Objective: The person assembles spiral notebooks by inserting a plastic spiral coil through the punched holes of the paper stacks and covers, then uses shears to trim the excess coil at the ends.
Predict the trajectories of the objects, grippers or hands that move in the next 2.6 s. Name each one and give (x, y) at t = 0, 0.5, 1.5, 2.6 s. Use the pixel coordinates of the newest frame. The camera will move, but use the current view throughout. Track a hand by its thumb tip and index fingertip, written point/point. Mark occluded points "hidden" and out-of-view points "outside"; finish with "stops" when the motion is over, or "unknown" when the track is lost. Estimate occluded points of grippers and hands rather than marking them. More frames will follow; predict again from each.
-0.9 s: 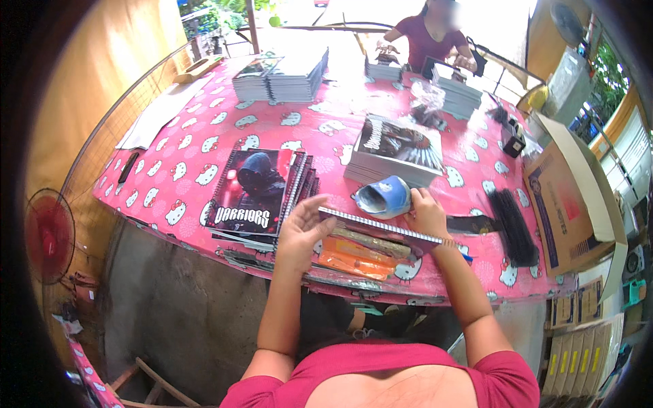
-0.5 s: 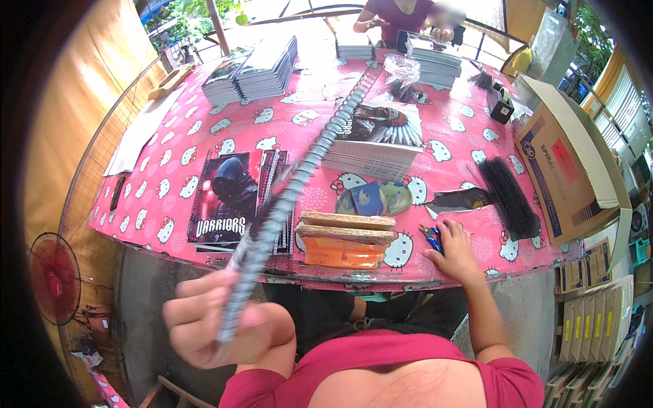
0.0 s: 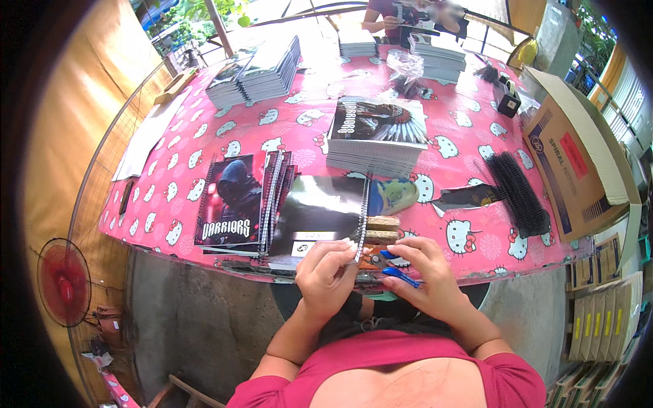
Warriors spiral notebook: (321, 214) (314, 189) (246, 202) (251, 199)
blue-handled shears: (393, 266) (431, 237) hidden (457, 238)
orange and wood binding jig: (377, 241) (377, 241) (419, 251) (458, 158)
blue-green slipper: (391, 196) (391, 196) (391, 196) (440, 188)
left hand: (358, 254)/(349, 254) (290, 201)/(274, 204) (242, 186)/(222, 158) (218, 186)/(230, 179)
right hand: (390, 279)/(394, 249) (427, 252)/(431, 229) (461, 240)/(475, 203) (387, 189)/(396, 169)

